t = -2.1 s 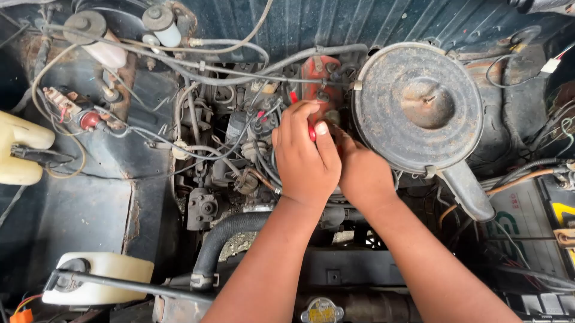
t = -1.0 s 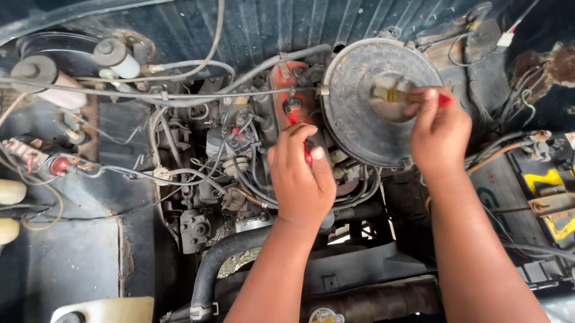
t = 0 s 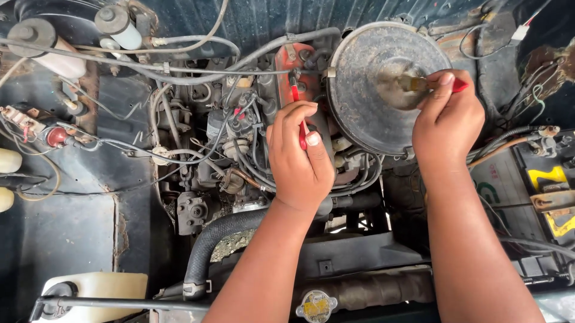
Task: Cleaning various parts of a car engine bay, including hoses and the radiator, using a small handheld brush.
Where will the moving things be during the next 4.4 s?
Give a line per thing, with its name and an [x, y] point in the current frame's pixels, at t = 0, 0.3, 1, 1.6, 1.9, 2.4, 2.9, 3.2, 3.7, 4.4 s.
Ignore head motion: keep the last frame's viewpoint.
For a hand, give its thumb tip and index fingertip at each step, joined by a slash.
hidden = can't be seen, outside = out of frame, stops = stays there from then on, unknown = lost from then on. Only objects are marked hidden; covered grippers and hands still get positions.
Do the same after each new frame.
red-handled brush with tan bristles: [429, 84] [428, 82] [333, 139] [319, 146] [320, 150] [332, 136] [331, 127] [333, 132] [323, 142] [301, 158]
red-handled brush with black bristles: [298, 106] [303, 107] [266, 115] [280, 116] [277, 117] [277, 124] [280, 125] [274, 124] [264, 121] [253, 118]
left hand: [311, 133]/[315, 111] [317, 136]/[320, 111] [263, 124]/[276, 103] [284, 122]/[292, 100] [282, 120]/[287, 100] [280, 117]/[287, 102] [283, 116]/[293, 107] [275, 115]/[289, 107] [250, 117]/[266, 104] [237, 117]/[257, 107]
right hand: [451, 77]/[432, 81] [443, 84]/[427, 77] [340, 132]/[324, 127] [312, 150]/[312, 146] [313, 154]/[320, 155] [328, 138]/[345, 146] [327, 128]/[328, 122] [327, 128]/[333, 126] [314, 138]/[317, 139] [294, 161]/[301, 161]

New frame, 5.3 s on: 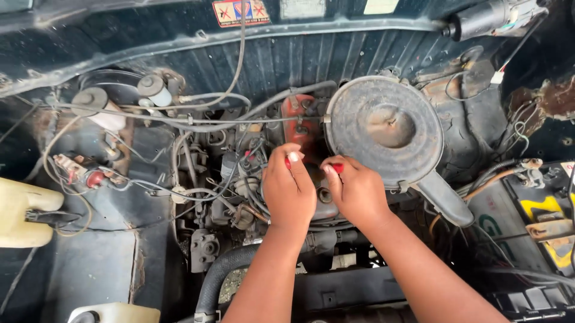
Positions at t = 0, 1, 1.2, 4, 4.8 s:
red-handled brush with tan bristles: [334, 168] [339, 169] [339, 178] [318, 182] [326, 170]
red-handled brush with black bristles: [289, 161] [277, 158] [278, 159] [325, 182] [288, 178]
left hand: [289, 154]/[300, 150] [275, 151]/[288, 147] [267, 154]/[284, 146] [310, 210]/[291, 163] [298, 180]/[293, 180]
right hand: [324, 170]/[323, 162] [329, 168]/[332, 166] [342, 161]/[340, 169] [318, 184]/[319, 182] [332, 165]/[327, 167]

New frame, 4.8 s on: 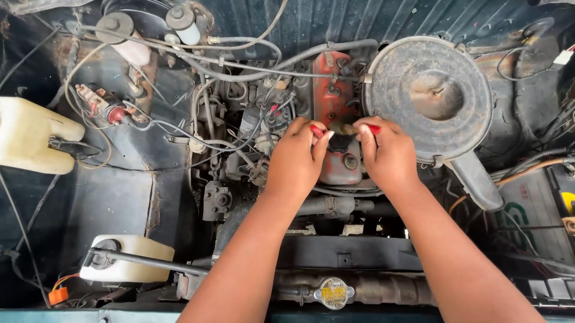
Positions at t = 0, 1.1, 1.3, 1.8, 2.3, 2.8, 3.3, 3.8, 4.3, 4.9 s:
red-handled brush with tan bristles: [357, 129] [365, 127] [375, 128] [359, 142] [357, 149] [372, 136] [375, 134] [335, 166] [354, 156] [329, 167]
red-handled brush with black bristles: [317, 132] [318, 137] [321, 137] [305, 129] [310, 132] [311, 133] [309, 132] [295, 129] [297, 128] [286, 126]
left hand: [328, 135]/[322, 135] [324, 141]/[321, 139] [328, 141]/[326, 138] [310, 131]/[311, 126] [316, 133]/[312, 127] [317, 134]/[313, 129] [315, 134]/[312, 130] [302, 128]/[302, 125] [304, 129]/[304, 127] [295, 128]/[299, 125]
right hand: [365, 124]/[358, 127] [374, 121]/[370, 123] [380, 118]/[378, 126] [352, 137]/[359, 143] [351, 137]/[356, 146] [374, 121]/[376, 133] [370, 124]/[381, 147] [337, 151]/[343, 164] [344, 149]/[363, 165] [324, 164]/[332, 170]

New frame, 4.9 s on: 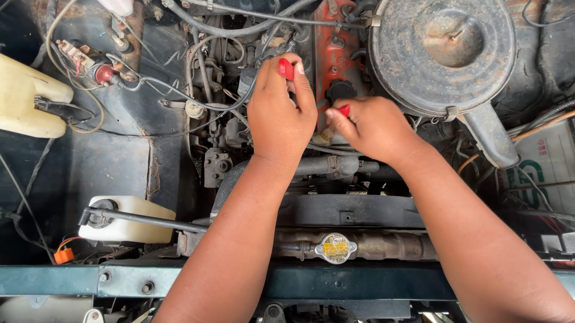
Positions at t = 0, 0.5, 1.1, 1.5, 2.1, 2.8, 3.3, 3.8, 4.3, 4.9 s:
red-handled brush with tan bristles: [333, 122] [325, 127] [322, 117] [355, 81] [325, 100] [328, 110] [328, 115] [347, 94] [364, 75] [370, 92]
red-handled brush with black bristles: [286, 70] [281, 70] [268, 69] [267, 66] [263, 68] [276, 70] [279, 73] [278, 72] [293, 73] [323, 96]
left hand: [296, 72]/[301, 69] [289, 68]/[293, 65] [272, 63]/[276, 57] [275, 65]/[281, 62] [275, 68]/[279, 64] [285, 71]/[290, 66] [289, 72]/[294, 68] [290, 71]/[293, 70] [305, 78]/[308, 72] [330, 94]/[335, 84]
right hand: [329, 118]/[337, 126] [321, 120]/[323, 127] [325, 111]/[327, 119] [365, 76]/[355, 75] [332, 104]/[326, 94] [322, 112]/[322, 111] [320, 110]/[325, 115] [348, 82]/[339, 89] [381, 67]/[370, 74] [380, 70]/[370, 90]

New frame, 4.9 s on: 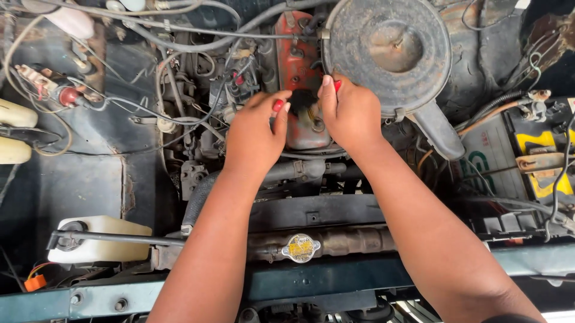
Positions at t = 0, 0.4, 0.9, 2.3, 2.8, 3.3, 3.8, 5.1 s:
red-handled brush with tan bristles: [323, 100] [323, 96] [326, 102] [342, 125] [347, 124] [347, 120] [346, 131] [362, 245]
red-handled brush with black bristles: [279, 106] [284, 107] [283, 106] [274, 117] [254, 145] [224, 224] [243, 225] [245, 218]
left hand: [285, 104]/[290, 94] [293, 110]/[297, 96] [291, 108]/[292, 95] [282, 119]/[282, 113] [255, 147]/[262, 133] [229, 228]/[232, 212] [243, 227]/[244, 209] [243, 224]/[241, 209]
right hand: [329, 79]/[324, 97] [328, 80]/[329, 93] [324, 84]/[328, 85] [347, 126]/[343, 129] [351, 123]/[348, 126] [350, 129]/[346, 122] [351, 131]/[346, 126] [378, 247]/[373, 250]

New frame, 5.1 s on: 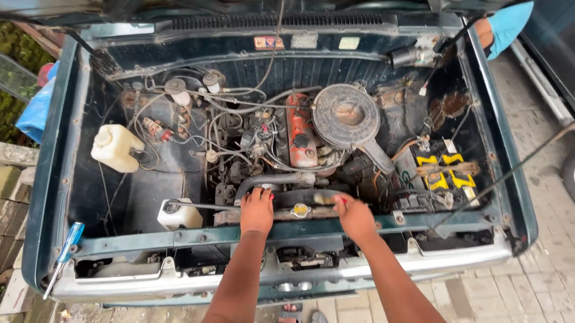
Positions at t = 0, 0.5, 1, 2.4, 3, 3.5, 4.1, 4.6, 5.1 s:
red-handled brush with tan bristles: [331, 199] [329, 197] [326, 199] [327, 200] [318, 197] [253, 202] [250, 214] [285, 227] [295, 248]
red-handled brush with black bristles: [270, 196] [272, 195] [273, 193] [263, 189] [224, 231] [185, 222] [192, 192] stops
left hand: [270, 199]/[268, 191] [271, 197]/[270, 190] [271, 196]/[270, 189] [266, 192]/[261, 188] [227, 237]/[233, 223] [193, 235]/[196, 221] [202, 207]/[203, 197] stops
right hand: [337, 196]/[337, 204] [334, 192]/[336, 201] [332, 200]/[328, 197] [336, 200]/[336, 200] [326, 196]/[321, 194] [264, 202]/[258, 199] [257, 224]/[251, 216] [290, 237]/[286, 229] [307, 262]/[297, 252]

